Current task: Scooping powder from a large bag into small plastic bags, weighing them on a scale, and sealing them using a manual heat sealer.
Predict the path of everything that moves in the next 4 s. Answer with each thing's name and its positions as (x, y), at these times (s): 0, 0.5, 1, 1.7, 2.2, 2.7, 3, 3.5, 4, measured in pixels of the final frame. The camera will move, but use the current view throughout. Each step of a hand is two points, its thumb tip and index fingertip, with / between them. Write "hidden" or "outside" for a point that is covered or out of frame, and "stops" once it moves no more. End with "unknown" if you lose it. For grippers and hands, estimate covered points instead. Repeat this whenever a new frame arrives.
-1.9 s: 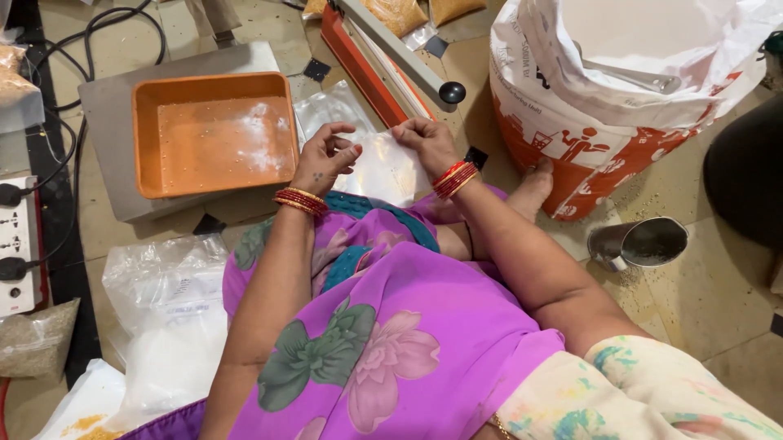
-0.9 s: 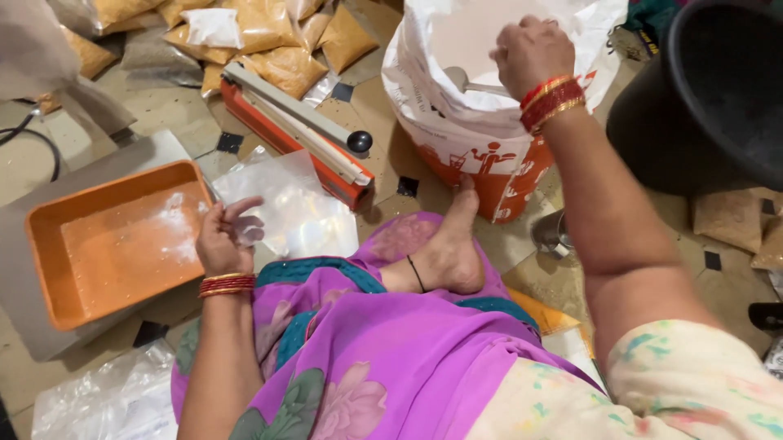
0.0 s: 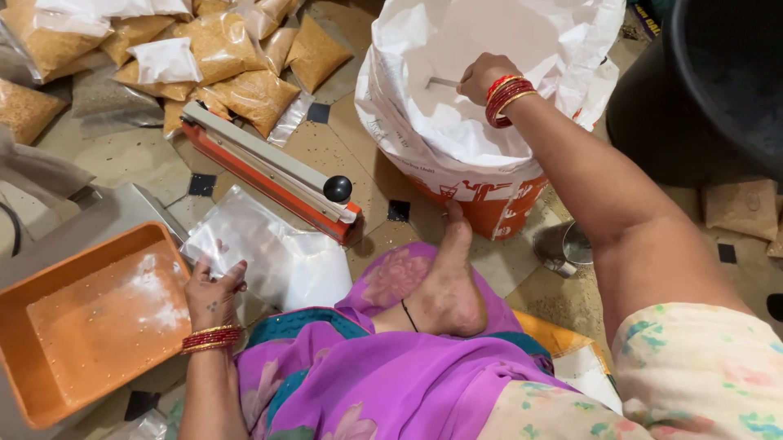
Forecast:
small clear plastic bag: (242, 235) (254, 219) (421, 64) hidden hidden hidden hidden hidden hidden
metal spoon: (445, 83) (455, 79) (516, 104) (569, 105) (512, 86) (471, 72) (441, 88) (480, 81) (468, 104)
left hand: (244, 266)/(224, 243) (265, 249)/(254, 198) (409, 91)/(427, 18) (436, 110)/(435, 104) (439, 74)/(429, 60) (395, 48)/(388, 51) (404, 37)/(400, 45) (404, 51)/(393, 65) (406, 54)/(413, 10)
right hand: (461, 88)/(465, 86) (468, 83)/(470, 79) (526, 103)/(524, 89) (572, 99)/(574, 84) unknown

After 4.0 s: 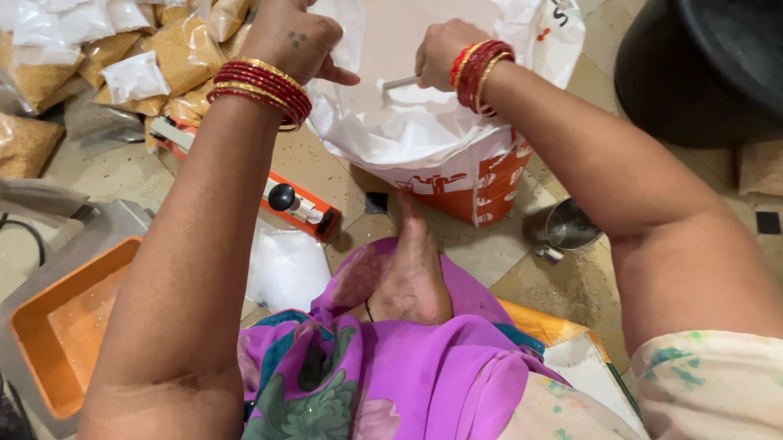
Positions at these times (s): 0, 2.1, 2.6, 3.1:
metal spoon: (401, 83) hidden hidden (425, 26)
left hand: (333, 37)/outside (402, 59)/(401, 53) (396, 51)/(398, 41) (371, 23)/(363, 12)

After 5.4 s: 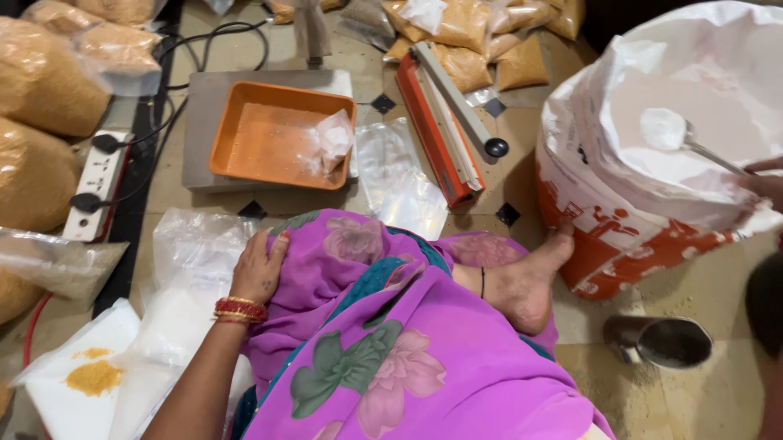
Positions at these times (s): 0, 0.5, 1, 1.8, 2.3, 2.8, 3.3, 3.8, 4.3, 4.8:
metal spoon: (703, 150) (705, 147) (688, 113) (338, 129) (459, 92) (712, 140) (655, 132) (694, 128) (692, 126) (693, 106)
left hand: (283, 237)/(270, 228) (278, 258)/(262, 239) (293, 287)/(264, 259) (310, 307)/(275, 278) (301, 307)/(274, 304) (301, 301)/(285, 312) (291, 302)/(275, 321) (292, 301)/(277, 320) (291, 299)/(275, 318) (303, 295)/(289, 296)
right hand: (727, 178)/(736, 180) (736, 173)/(744, 169) (750, 145)/(752, 132) (373, 135)/(382, 136) (520, 104)/(525, 90) (765, 154)/(776, 152) (672, 148)/(681, 141) (718, 152)/(730, 146) (722, 156)/(730, 151) (755, 139)/(760, 129)

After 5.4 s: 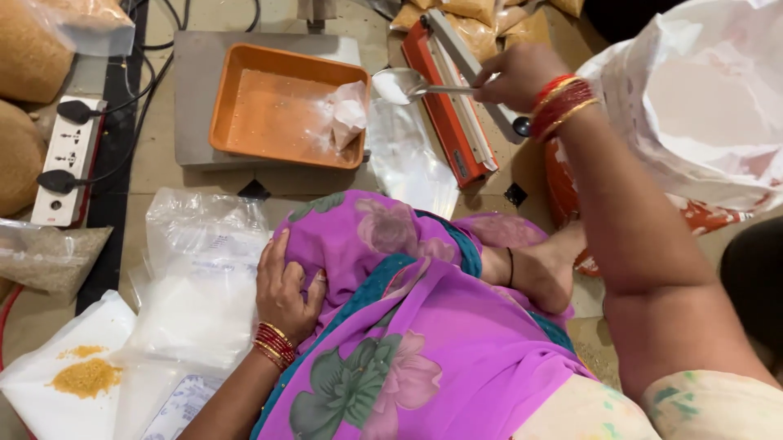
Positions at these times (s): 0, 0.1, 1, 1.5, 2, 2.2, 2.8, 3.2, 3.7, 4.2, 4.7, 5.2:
small clear plastic bag: (346, 115) (346, 115) (346, 115) (346, 115) (342, 112) (345, 101) (436, 182) (435, 183) (440, 165) (439, 153) (440, 141) (436, 138)
metal spoon: (433, 89) (421, 91) (552, 81) (698, 159) (674, 143) stops
left hand: (320, 273)/(302, 280) (320, 274)/(302, 281) (328, 266)/(307, 259) (349, 214)/(326, 189) (356, 138)/(344, 131) (347, 125)/(341, 120) (418, 167)/(410, 169) (421, 169)/(423, 165) (434, 136)/(427, 117) (432, 134)/(425, 148) (440, 125)/(424, 134) (442, 120)/(427, 131)
right hand: (480, 94)/(481, 85) (459, 95)/(461, 88) (604, 113)/(600, 105) (713, 158)/(740, 134) (485, 262)/(481, 243) (487, 235)/(484, 220) (456, 182)/(458, 181) (454, 177)/(454, 175) (459, 163)/(462, 161) (464, 146)/(468, 161) (526, 108)/(515, 114) (479, 129)/(483, 122)

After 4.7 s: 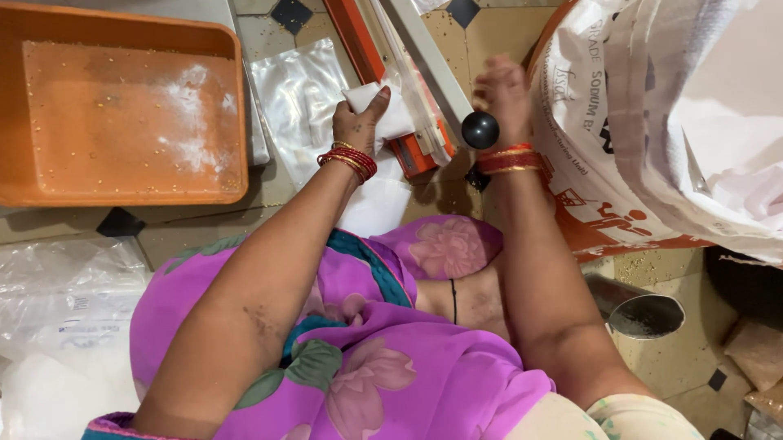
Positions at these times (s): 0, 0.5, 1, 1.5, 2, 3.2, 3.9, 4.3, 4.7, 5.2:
small clear plastic bag: (389, 110) (384, 107) (385, 105) (387, 105) (393, 110) (393, 154) stops
orange and grey heat sealer: (398, 71) (390, 68) (393, 67) (391, 68) (393, 65) (415, 77) stops
left hand: (386, 90)/(371, 97) (389, 84)/(373, 94) (391, 95)/(374, 93) (390, 95)/(374, 94) (381, 86)/(372, 94) (389, 158)/(379, 147) (389, 152)/(384, 142) (392, 146)/(386, 137) (391, 144)/(386, 133) (386, 136)/(386, 135)
right hand: (500, 65)/(487, 70) (437, 97)/(445, 82) (439, 86)/(446, 86) (439, 84)/(446, 90) (469, 85)/(466, 83) (394, 162)/(395, 141) (395, 154)/(397, 137) (395, 152)/(396, 138) (398, 147)/(399, 133) (414, 132)/(403, 125)

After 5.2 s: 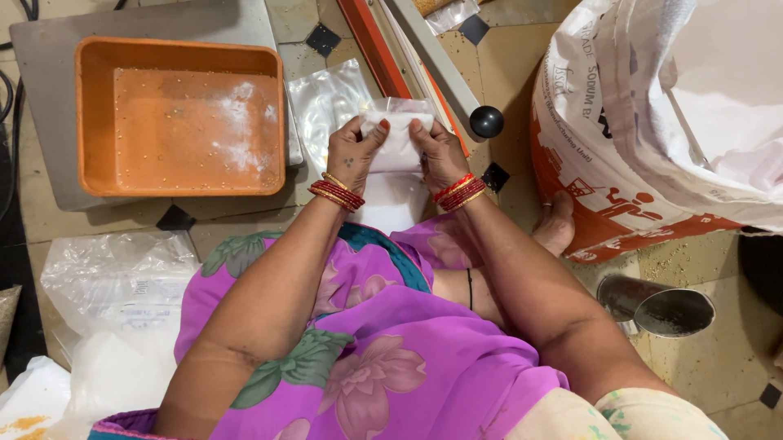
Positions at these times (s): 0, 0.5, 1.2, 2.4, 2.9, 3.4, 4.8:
left hand: (388, 125)/(388, 125) (384, 119)/(382, 126) (376, 118)/(378, 123) (387, 131)/(387, 126) (376, 120)/(378, 120) (393, 151)/(378, 147) (319, 78)/(313, 73)
right hand: (415, 121)/(405, 117) (417, 120)/(404, 117) (410, 124)/(400, 124) (405, 128)/(401, 124) (390, 157)/(391, 129) (392, 157)/(394, 132) (384, 196)/(389, 173)

